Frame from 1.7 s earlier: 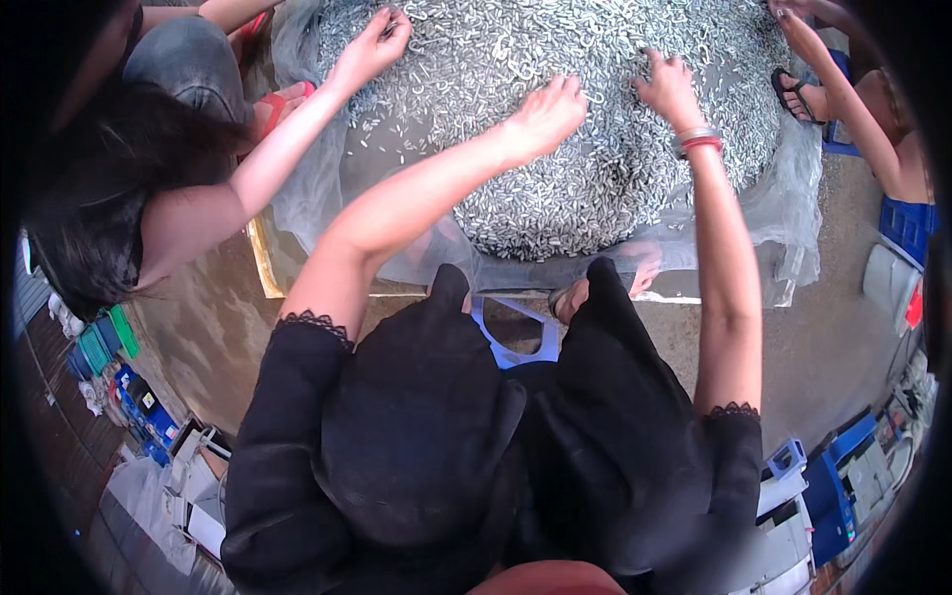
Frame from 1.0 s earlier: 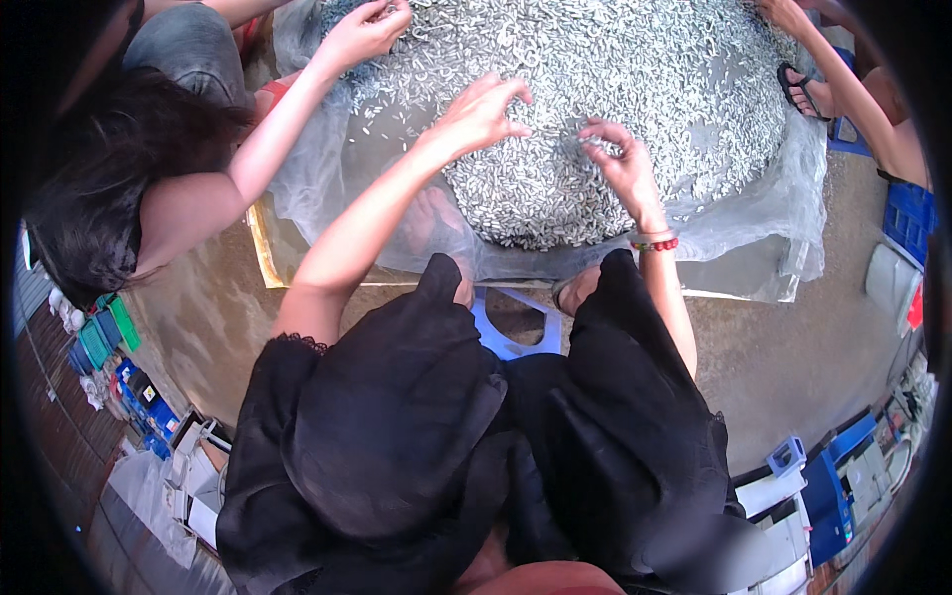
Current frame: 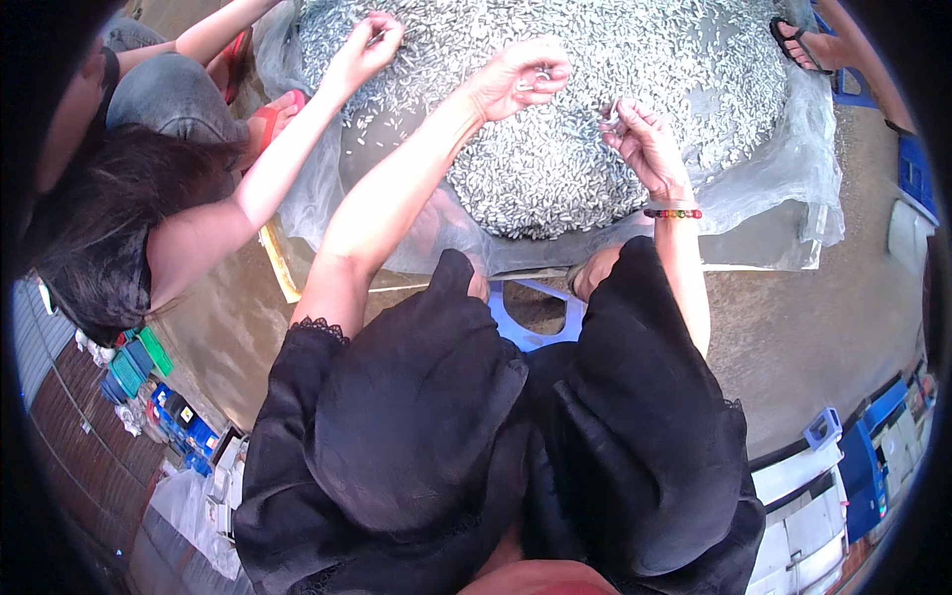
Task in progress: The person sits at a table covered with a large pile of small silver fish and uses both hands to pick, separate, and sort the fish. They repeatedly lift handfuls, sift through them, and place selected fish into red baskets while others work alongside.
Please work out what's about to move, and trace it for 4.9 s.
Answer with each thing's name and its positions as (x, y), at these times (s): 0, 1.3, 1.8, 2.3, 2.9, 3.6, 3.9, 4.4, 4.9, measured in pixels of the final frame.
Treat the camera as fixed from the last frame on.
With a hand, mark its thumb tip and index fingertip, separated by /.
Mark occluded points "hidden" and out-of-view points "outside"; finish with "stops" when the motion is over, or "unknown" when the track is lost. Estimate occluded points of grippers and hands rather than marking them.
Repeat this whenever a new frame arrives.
handful of small silver pieces: (613, 122) hidden hidden hidden hidden hidden (658, 64) hidden hidden
left hand: (559, 50)/(546, 67) (596, 128)/(595, 118) (616, 12)/(618, 37) (590, 89)/(592, 80) (573, 103)/(558, 97) (562, 124)/(552, 111) (542, 109)/(530, 94) (533, 76)/(519, 78) (544, 92)/(540, 85)
right hand: (626, 107)/(614, 107) (680, 107)/(689, 106) (667, 123)/(676, 118) (683, 108)/(687, 101) (718, 72)/(701, 64) (578, 140)/(575, 120) (647, 51)/(677, 28) (582, 146)/(563, 125) (575, 160)/(592, 158)

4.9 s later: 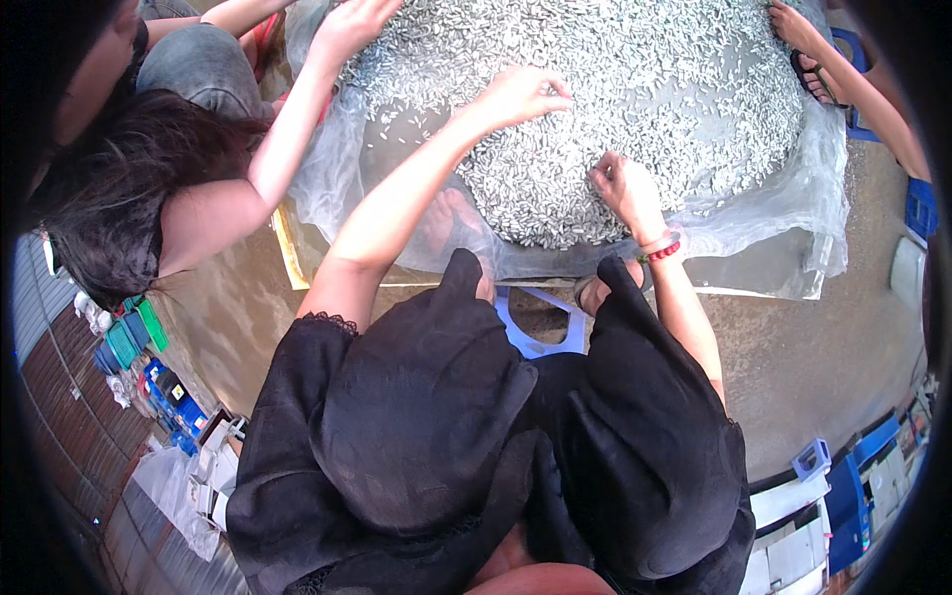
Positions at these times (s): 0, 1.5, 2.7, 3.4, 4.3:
handful of small silver pieces: hidden (641, 160) (621, 163) (637, 160) (613, 124)
left hand: (562, 106)/(559, 98) (509, 111)/(497, 95) (501, 167)/(500, 157) (517, 170)/(498, 149) (461, 122)/(466, 133)
right hand: (588, 174)/(604, 173) (613, 152)/(627, 161) (608, 150)/(603, 149) (636, 134)/(624, 140) (613, 112)/(602, 120)

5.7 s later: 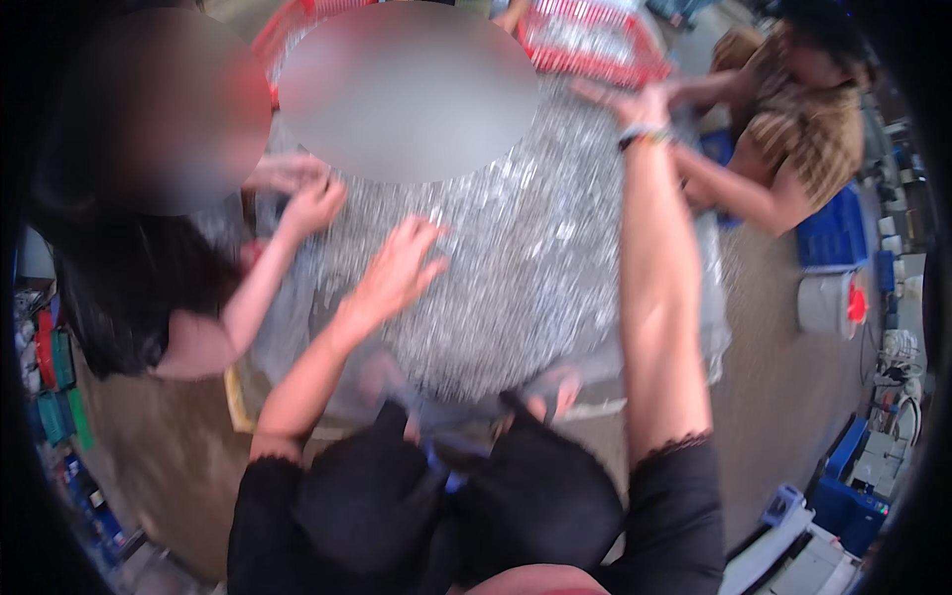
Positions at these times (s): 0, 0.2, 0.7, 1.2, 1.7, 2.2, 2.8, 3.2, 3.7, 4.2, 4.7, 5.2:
handful of small silver pieces: hidden hidden hidden (526, 307) (543, 309) (539, 321) (539, 305) (550, 300) (564, 294) (571, 302) (577, 310) (567, 306)
left hand: (440, 263)/(446, 228) (480, 247)/(494, 231) (505, 281)/(521, 271) (464, 305)/(465, 289) (507, 298)/(508, 286) (475, 305)/(484, 299) (459, 290)/(464, 292) (480, 266)/(467, 282) (465, 317)/(461, 306) (467, 260)/(460, 278) (537, 265)/(537, 255) (500, 274)/(495, 274)
right hand: (658, 54)/(626, 44) (648, 134)/(647, 135) (532, 281)/(533, 257) (521, 314)/(519, 299) (539, 305)/(536, 275) (532, 309)/(532, 282) (538, 301)/(541, 266) (510, 290)/(511, 286) (569, 284)/(560, 275) (518, 289)/(531, 296) (574, 287)/(562, 287) (526, 248)/(535, 248)

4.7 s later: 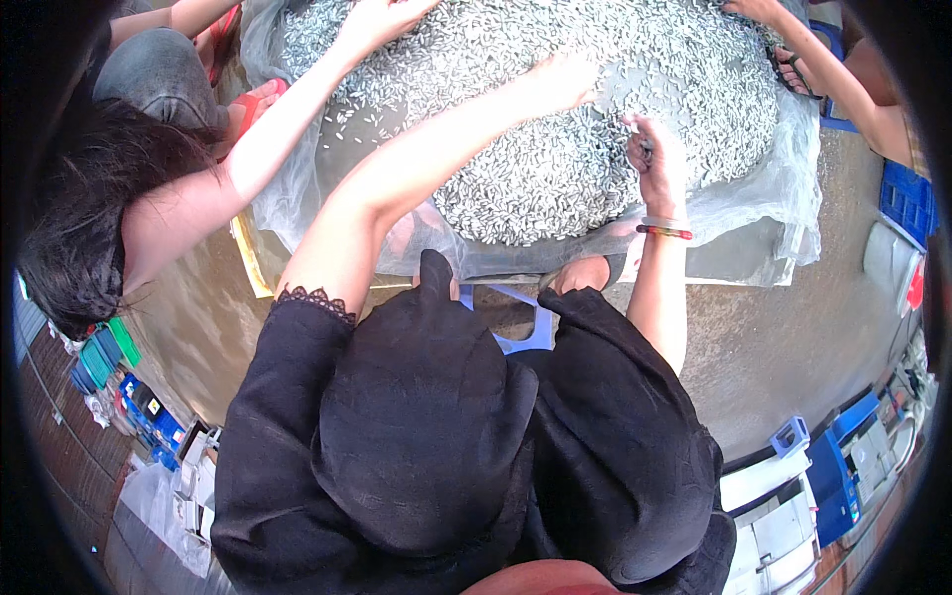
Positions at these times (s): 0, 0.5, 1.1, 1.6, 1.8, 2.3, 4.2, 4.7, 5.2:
handful of small silver pieces: (644, 150) (632, 144) (617, 136) (611, 133) (632, 137) (646, 174) hidden (602, 138) (617, 135)
left hand: (592, 92)/(590, 80) (545, 97)/(538, 97) (562, 64)/(567, 52) (579, 89)/(585, 85) (645, 140)/(656, 125) (590, 109)/(598, 90) (503, 113)/(502, 101) (492, 65)/(495, 69) (500, 102)/(494, 99)
right hand: (642, 122)/(626, 120) (576, 72)/(587, 73) (609, 110)/(602, 98) (629, 127)/(609, 97) (645, 119)/(623, 104) (660, 157)/(651, 140) (565, 42)/(577, 38) (580, 143)/(582, 137) (582, 140)/(592, 135)

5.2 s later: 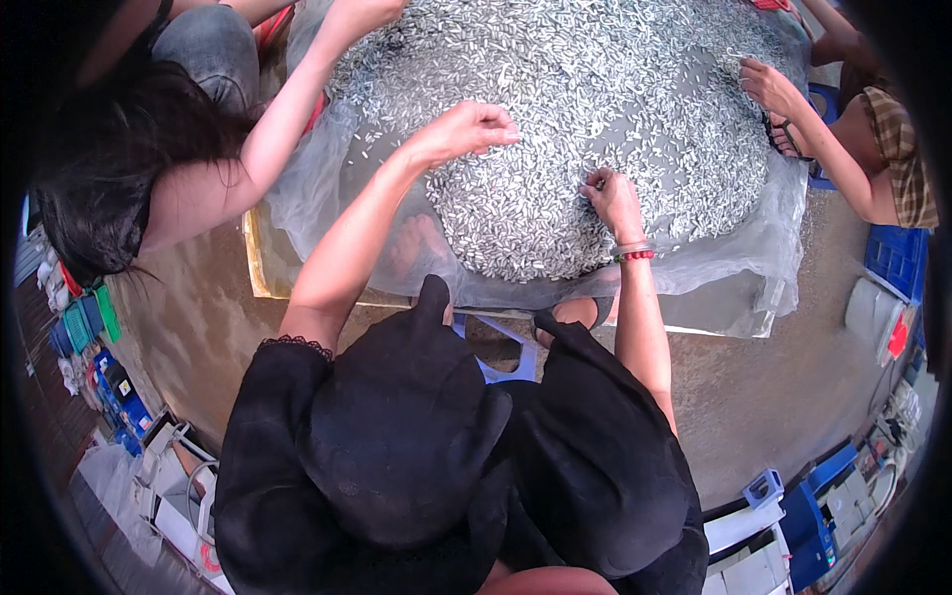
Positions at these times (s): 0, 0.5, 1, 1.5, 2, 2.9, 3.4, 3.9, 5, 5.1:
handful of small silver pieces: (615, 187) (630, 184) (655, 211) hidden hidden (609, 184) (598, 186) (587, 187) (628, 181) (618, 187)
left hand: (515, 148)/(510, 144) (544, 140)/(541, 134) (551, 147)/(552, 143) (593, 112)/(591, 120) (562, 168)/(568, 161) (496, 141)/(494, 141) (484, 143)/(488, 131) (482, 165)/(464, 159) (497, 123)/(510, 112) (494, 126)/(507, 114)
right hand: (583, 190)/(593, 186) (608, 175)/(608, 172) (670, 186)/(654, 194) (601, 166)/(602, 160) (606, 168)/(607, 166) (606, 171)/(586, 152) (539, 183)/(532, 173) (568, 157)/(572, 170) (647, 163)/(633, 134) (637, 165)/(626, 138)

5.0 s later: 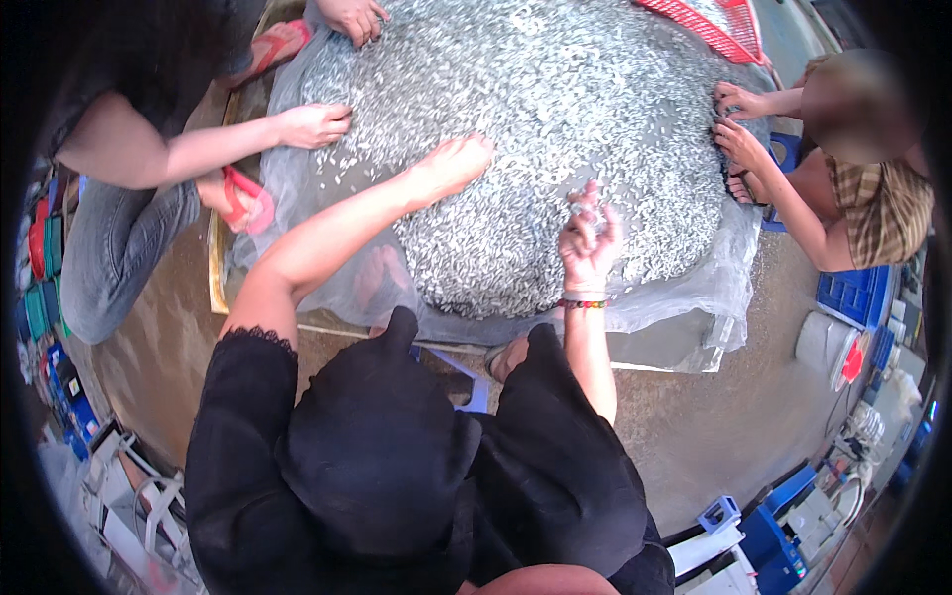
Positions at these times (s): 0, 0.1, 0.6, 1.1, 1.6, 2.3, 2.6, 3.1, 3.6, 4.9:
handful of small silver pieces: (589, 226) (579, 232) (598, 237) (593, 164) hidden hidden hidden hidden hidden hidden
handful of small silver pieces: hidden hidden hidden hidden hidden (537, 234) (542, 240) (554, 219) (569, 235) (571, 233)
left hand: (469, 162)/(483, 153) (465, 164)/(479, 154) (521, 173)/(511, 163) (580, 181)/(591, 158) (511, 156)/(538, 143) (489, 223)/(495, 209) (474, 194)/(485, 190) (518, 197)/(532, 187) (525, 216)/(530, 207) (551, 207)/(551, 199)
right hand: (609, 210)/(597, 183) (598, 211)/(590, 185) (605, 243)/(598, 187) (620, 143)/(597, 128) (660, 102)/(661, 98) (529, 246)/(532, 227) (547, 236)/(544, 213) (551, 215)/(545, 210) (579, 224)/(573, 220) (575, 223)/(569, 216)

